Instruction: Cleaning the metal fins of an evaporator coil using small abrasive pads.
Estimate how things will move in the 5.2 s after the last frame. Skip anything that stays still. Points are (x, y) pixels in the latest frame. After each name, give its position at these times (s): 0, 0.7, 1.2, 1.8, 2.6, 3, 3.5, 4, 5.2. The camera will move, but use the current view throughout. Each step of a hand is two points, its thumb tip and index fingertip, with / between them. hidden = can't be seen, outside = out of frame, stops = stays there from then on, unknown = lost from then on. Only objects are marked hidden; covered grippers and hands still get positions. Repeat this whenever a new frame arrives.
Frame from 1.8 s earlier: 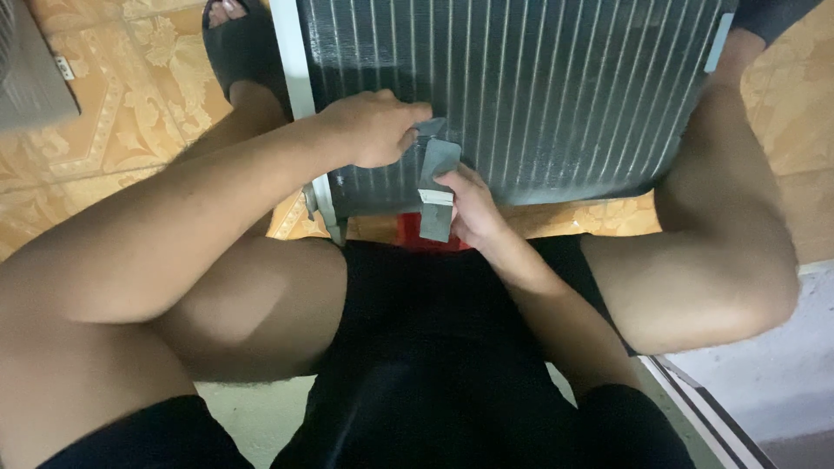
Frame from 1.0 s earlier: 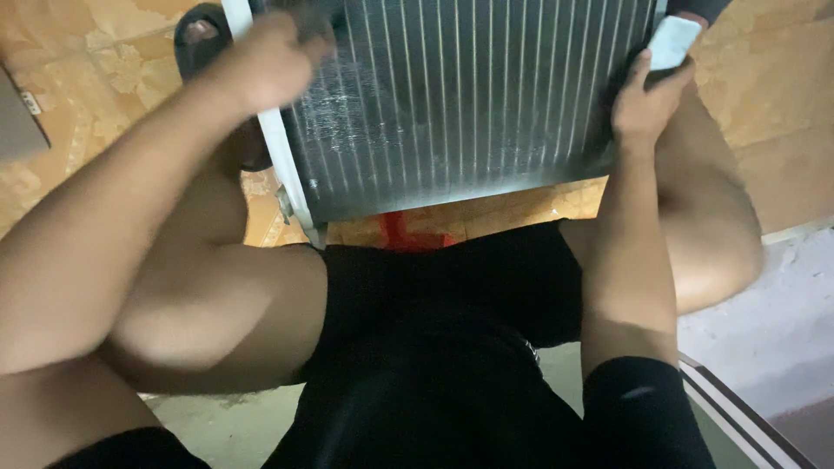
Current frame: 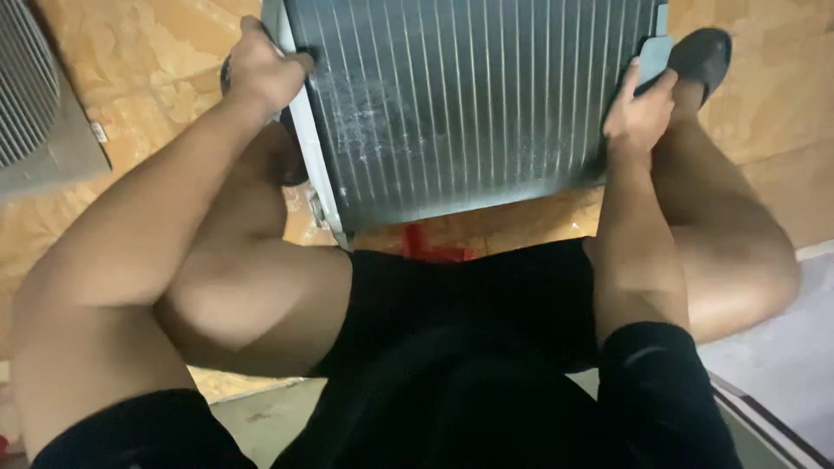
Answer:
plain gray abrasive pad: hidden (351, 100) (394, 162) (391, 163) (379, 164) (393, 162) (397, 154) stops
gray abrasive pad with white band: (650, 65) (603, 93) (475, 208) (466, 199) (454, 208) (457, 206) (446, 200) (436, 180) (433, 177)
left hand: (298, 63)/(264, 38) (343, 124)/(317, 88) (372, 174)/(360, 183) (383, 177)/(385, 155) (378, 178)/(382, 164) (382, 171)/(388, 157) (385, 164)/(390, 149) (385, 164)/(391, 154) (380, 168)/(389, 160)
right hand: (638, 65)/(656, 74) (600, 95)/(617, 79) (468, 209)/(469, 197) (466, 191)/(462, 191) (452, 200)/(452, 192) (455, 191)/(464, 197) (458, 217)/(463, 210) (450, 204)/(457, 183) (437, 195)/(443, 168)

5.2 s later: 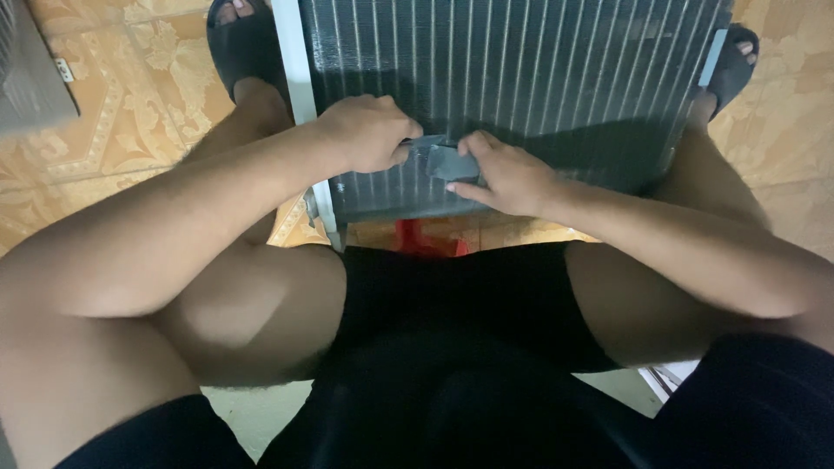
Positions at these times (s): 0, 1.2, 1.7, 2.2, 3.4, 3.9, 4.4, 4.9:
left hand: (399, 150)/(408, 141) (405, 151)/(403, 150) (407, 149)/(394, 159) (407, 147)/(397, 151) (403, 147)/(405, 148) (406, 147)/(404, 148) (394, 142)/(393, 141) (397, 151)/(394, 147)

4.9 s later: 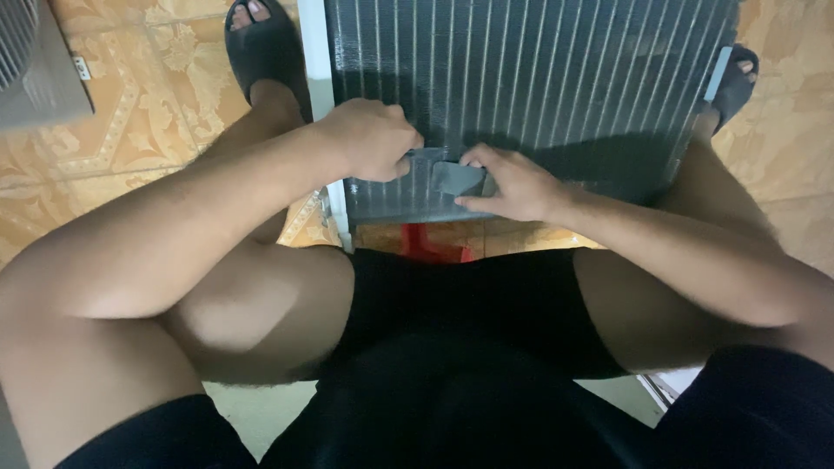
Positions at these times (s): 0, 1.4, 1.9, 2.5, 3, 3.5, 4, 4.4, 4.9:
left hand: (406, 156)/(402, 153) (406, 157)/(402, 152) (406, 157)/(396, 158) (407, 165)/(402, 160) (405, 158)/(408, 153) (405, 160)/(410, 153) (405, 161)/(411, 156) (399, 155)/(403, 149) (399, 144)/(400, 135)

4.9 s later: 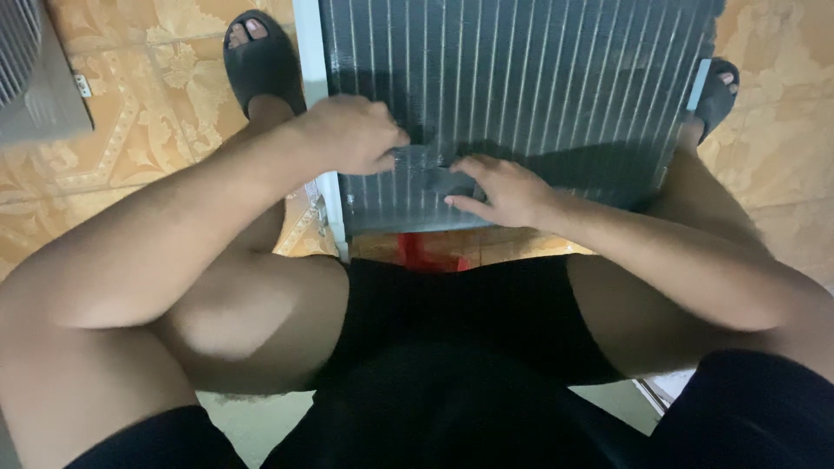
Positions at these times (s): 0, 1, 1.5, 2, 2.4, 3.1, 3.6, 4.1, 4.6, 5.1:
plain gray abrasive pad: (410, 155) (381, 122) (391, 140) (389, 163) (386, 158) (381, 159) (374, 134) (397, 119) (412, 126) (419, 140)
gray abrasive pad with white band: (455, 184) (439, 162) (462, 193) (481, 211) (470, 198) (472, 186) (496, 163) (484, 155) (473, 188) (433, 197)
left hand: (395, 156)/(395, 148) (353, 122)/(370, 104) (366, 160)/(365, 154) (373, 171)/(365, 161) (365, 163)/(355, 163) (353, 162)/(348, 168) (352, 147)/(347, 156) (365, 136)/(358, 143) (393, 143)/(426, 106) (397, 145)/(428, 125)
right hand: (455, 197)/(455, 171) (439, 187)/(435, 142) (456, 218)/(477, 182) (473, 224)/(484, 194) (465, 215)/(475, 183) (463, 206)/(477, 170) (493, 187)/(491, 147) (475, 171)/(490, 135) (479, 172)/(464, 169) (437, 180)/(434, 177)

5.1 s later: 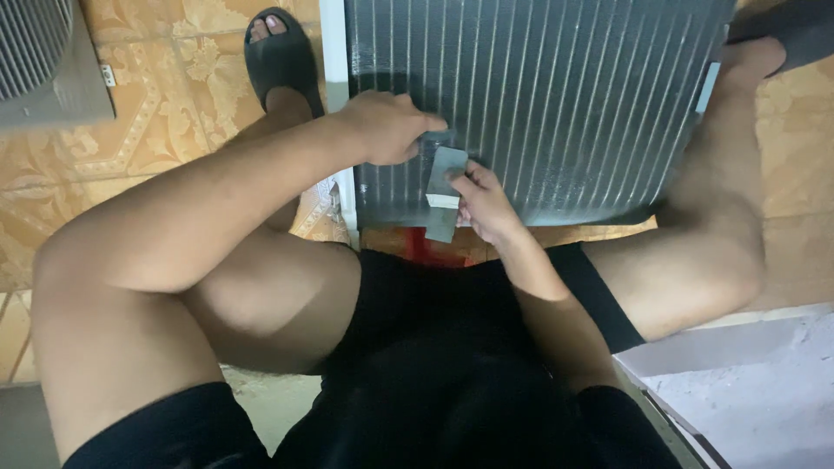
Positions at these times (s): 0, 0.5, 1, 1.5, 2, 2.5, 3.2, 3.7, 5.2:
plain gray abrasive pad: (433, 135) (426, 141) (428, 138) (427, 140) (423, 142) (406, 124) (416, 140) (539, 159) (443, 139)
gray abrasive pad with white band: (444, 194) (443, 196) (442, 191) (441, 187) (442, 191) (434, 213) (444, 220) (590, 227) (491, 218)
left hand: (411, 140)/(442, 122) (406, 150)/(432, 131) (410, 146)/(436, 129) (406, 145)/(435, 126) (404, 146)/(437, 128) (378, 139)/(403, 128) (423, 117)/(428, 123) (525, 164)/(533, 154) (440, 145)/(447, 131)
right hand: (449, 176)/(446, 174) (446, 174)/(442, 170) (446, 170)/(441, 166) (441, 168)/(440, 169) (439, 167)/(437, 162) (436, 192)/(428, 183) (439, 209)/(435, 194) (600, 210)/(597, 207) (501, 189)/(492, 191)

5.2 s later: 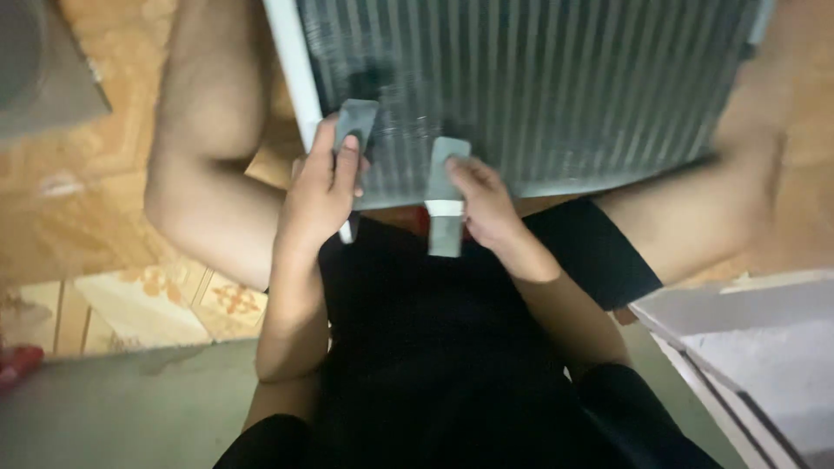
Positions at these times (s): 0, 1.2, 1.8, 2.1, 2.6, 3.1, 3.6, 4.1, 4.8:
plain gray abrasive pad: (353, 134) (351, 167) (339, 150) (353, 201) (370, 217) (370, 209) (369, 208) (369, 207) (360, 207)
gray abrasive pad with white band: (447, 197) (386, 206) (406, 206) (448, 172) (366, 136) (352, 148) (343, 152) (336, 157) (380, 164)
left hand: (348, 143)/(359, 123) (331, 183)/(344, 171) (334, 174)/(330, 182) (350, 213)/(354, 201) (364, 213)/(383, 212) (364, 205)/(380, 198) (369, 208)/(369, 190) (367, 204)/(368, 190) (367, 207)/(361, 193)
right hand: (451, 163)/(445, 166) (378, 180)/(379, 187) (398, 185)/(399, 170) (442, 143)/(427, 133) (374, 141)/(391, 125) (370, 146)/(382, 134) (364, 149)/(374, 138) (354, 132)/(375, 144) (385, 171)/(395, 172)

